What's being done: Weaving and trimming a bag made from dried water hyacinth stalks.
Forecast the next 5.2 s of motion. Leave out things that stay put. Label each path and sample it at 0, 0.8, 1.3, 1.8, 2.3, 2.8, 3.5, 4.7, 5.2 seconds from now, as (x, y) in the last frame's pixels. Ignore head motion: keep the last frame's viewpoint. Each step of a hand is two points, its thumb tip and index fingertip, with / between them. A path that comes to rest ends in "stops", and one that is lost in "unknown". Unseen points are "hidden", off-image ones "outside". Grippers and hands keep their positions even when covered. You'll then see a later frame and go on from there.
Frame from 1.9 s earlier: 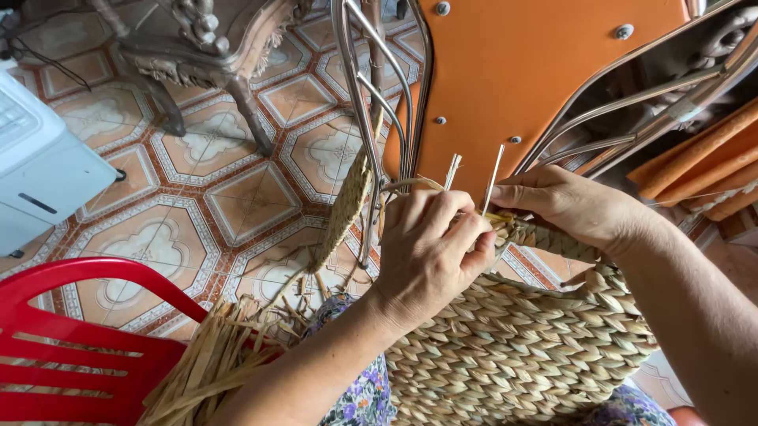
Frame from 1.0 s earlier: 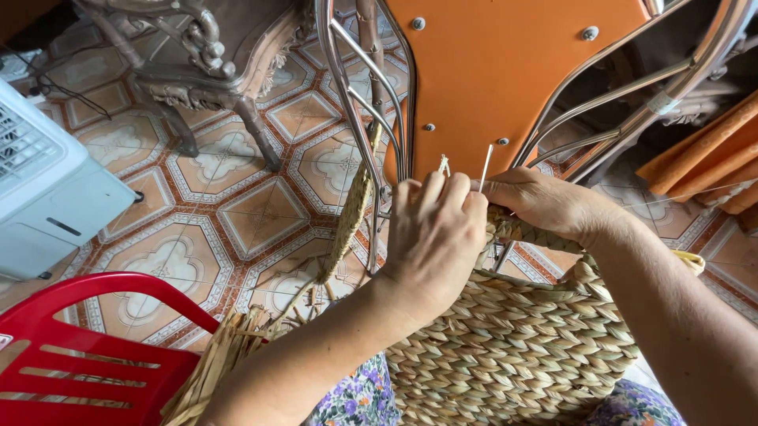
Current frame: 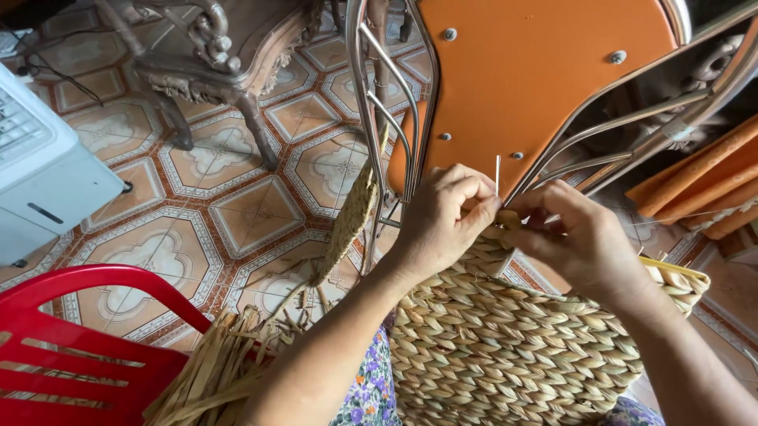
woven water hyacinth bag panel: (519, 337) (507, 325) (506, 322) (513, 326) (507, 323) (498, 323) (503, 331) stops
left hand: (499, 202)/(488, 203) (469, 214)/(453, 186) (483, 224)/(477, 200) (483, 220)/(478, 209) (481, 217)/(493, 207) (485, 227)/(496, 213) (450, 183)/(482, 200) (454, 186)/(467, 197) (354, 160)/(347, 146)
right hand: (511, 240)/(514, 217) (571, 202)/(558, 195) (603, 224)/(586, 215) (705, 234)/(690, 236) (757, 315)/(736, 315) (551, 262)/(536, 241) (528, 241)/(538, 237) (655, 227)/(646, 215) (512, 229)/(506, 202)

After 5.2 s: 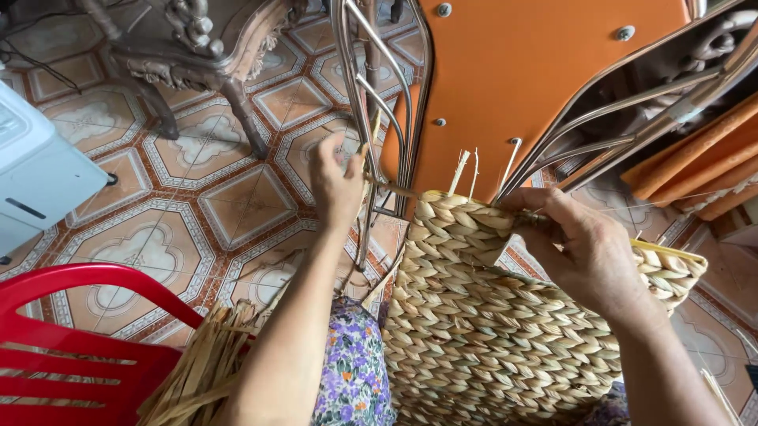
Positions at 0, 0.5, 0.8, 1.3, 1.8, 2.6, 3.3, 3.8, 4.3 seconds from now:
woven water hyacinth bag panel: (512, 341) (512, 347) (515, 350) (515, 349) (516, 348) (517, 340) (497, 291) (492, 325) (489, 320)
left hand: (350, 157)/(343, 142) (431, 225)/(447, 218) (432, 212)/(438, 219) (449, 233)/(469, 209) (447, 215)/(457, 205) (433, 189)/(444, 180) (432, 191)/(441, 183) (407, 214)/(422, 214) (412, 151)/(420, 153)
right hand: (518, 230)/(511, 201) (523, 232)/(509, 202) (533, 232)/(520, 198) (529, 220)/(519, 200) (523, 221)/(513, 200) (520, 190)/(516, 187) outside unknown

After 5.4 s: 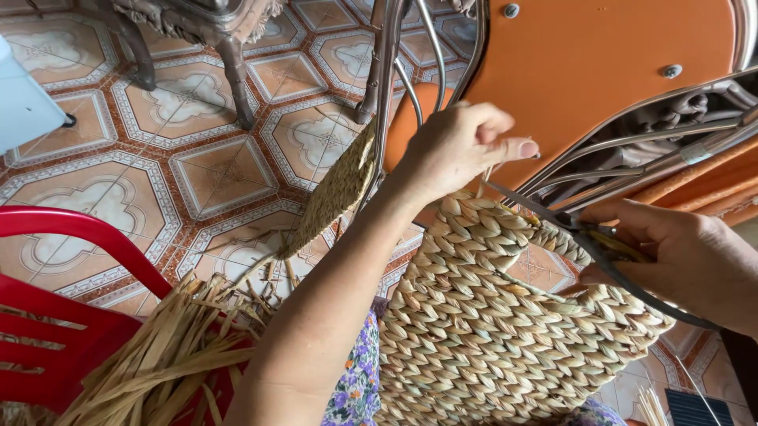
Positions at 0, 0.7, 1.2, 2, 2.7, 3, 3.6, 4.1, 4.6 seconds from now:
woven water hyacinth bag panel: (503, 337) (498, 337) (519, 357) (515, 338) (526, 359) (534, 352) (534, 331) (529, 320) (536, 326)
black-handled metal scissors: (568, 222) (548, 213) (523, 297) (476, 237) (567, 358) (610, 377) (625, 380) (531, 336) (507, 318)
left hand: (537, 155)/(510, 157) (503, 136)/(487, 146) (501, 212)/(500, 217) (482, 192)/(470, 189) (492, 223)/(521, 205) (514, 219)/(525, 193) (470, 220)/(448, 188) (471, 291)/(468, 285) (476, 294)/(470, 289)
right hand: (583, 273)/(588, 227) (559, 263)/(567, 220) (534, 308)/(545, 260) (509, 268)/(500, 205) (556, 374)/(593, 334) (577, 388)/(621, 368) (579, 384)/(622, 370) (534, 379)/(545, 328) (515, 358)/(516, 316)

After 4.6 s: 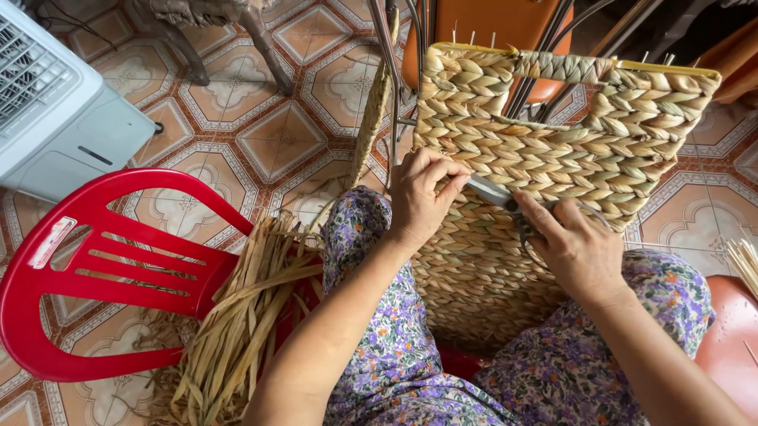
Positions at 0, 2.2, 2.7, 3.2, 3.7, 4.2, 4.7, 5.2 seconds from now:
woven water hyacinth bag panel: (535, 195) (505, 241) stops
black-handled metal scissors: (513, 202) hidden (403, 273) (391, 272) (394, 244) (378, 250) (410, 240) (400, 233)
left hand: (469, 178)/(461, 174) (380, 175)/(371, 181) (331, 246)/(323, 249) (317, 232)/(313, 239) (333, 205)/(333, 207) (317, 197)/(319, 201) (354, 204)/(350, 206) (344, 189)/(342, 191)
right hand: (529, 239)/(517, 194) (702, 325)/(704, 290) (429, 310)/(408, 265) (418, 306)/(395, 268) (416, 291)/(403, 241) (403, 280)/(383, 245) (434, 285)/(421, 238) (424, 268)/(406, 229)

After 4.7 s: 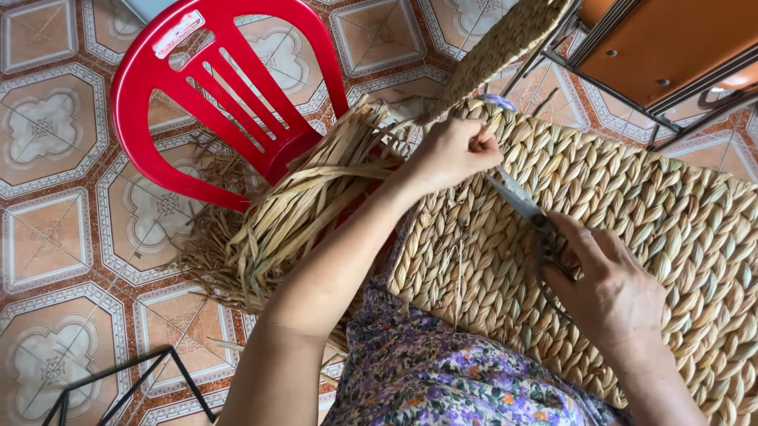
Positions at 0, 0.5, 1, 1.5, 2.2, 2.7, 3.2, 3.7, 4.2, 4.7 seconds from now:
woven water hyacinth bag panel: (646, 260) (646, 260) (646, 260) (646, 260) (636, 264) (634, 256) (624, 245) stops
black-handled metal scissors: (540, 220) (536, 208) (563, 259) (538, 243) (534, 265) (538, 265) (539, 269) (556, 282) (507, 263) (471, 245)
left hand: (493, 158)/(486, 158) (497, 138)/(492, 138) (483, 234)/(466, 215) (480, 203)/(472, 203) (458, 202)/(436, 161) (471, 215)/(438, 161) (461, 213)/(429, 163) (445, 246)/(437, 245) (434, 221)/(426, 214) (427, 219)/(426, 216)
right hand: (544, 275)/(556, 222) (544, 254)/(548, 207) (584, 313)/(584, 258) (558, 290)/(549, 237) (556, 317)/(539, 265) (569, 314)/(548, 270) (556, 326)/(550, 266) (571, 334)/(572, 284) (529, 313)/(520, 251) (490, 287)/(472, 229)

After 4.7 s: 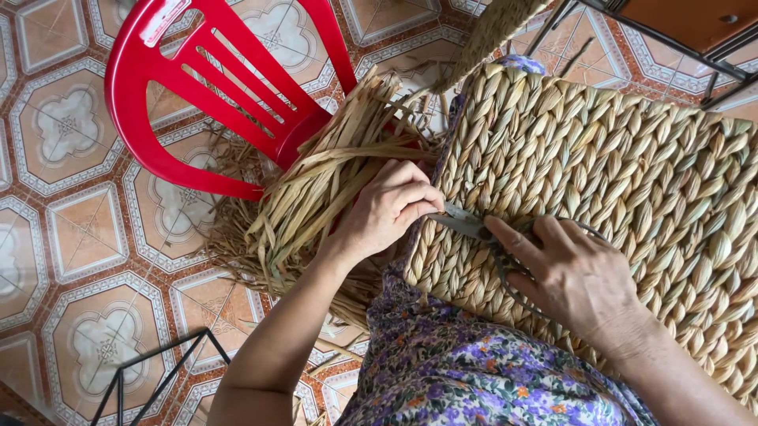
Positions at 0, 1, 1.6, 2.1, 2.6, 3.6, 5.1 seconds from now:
woven water hyacinth bag panel: (657, 231) (657, 231) (657, 231) (679, 241) (690, 254) (714, 282) outside
black-handled metal scissors: (487, 232) (466, 230) (458, 227) outside (696, 353) (575, 371) outside
left hand: (438, 206)/(437, 203) (433, 206)/(434, 197) (426, 204)/(427, 198) (395, 144)/(395, 126) (520, 278)/(522, 278) (524, 328)/(530, 323) (332, 70)/(338, 71)
right hand: (508, 277)/(488, 215) (498, 263)/(470, 217) (490, 268)/(468, 210) (702, 349)/(738, 295) unknown

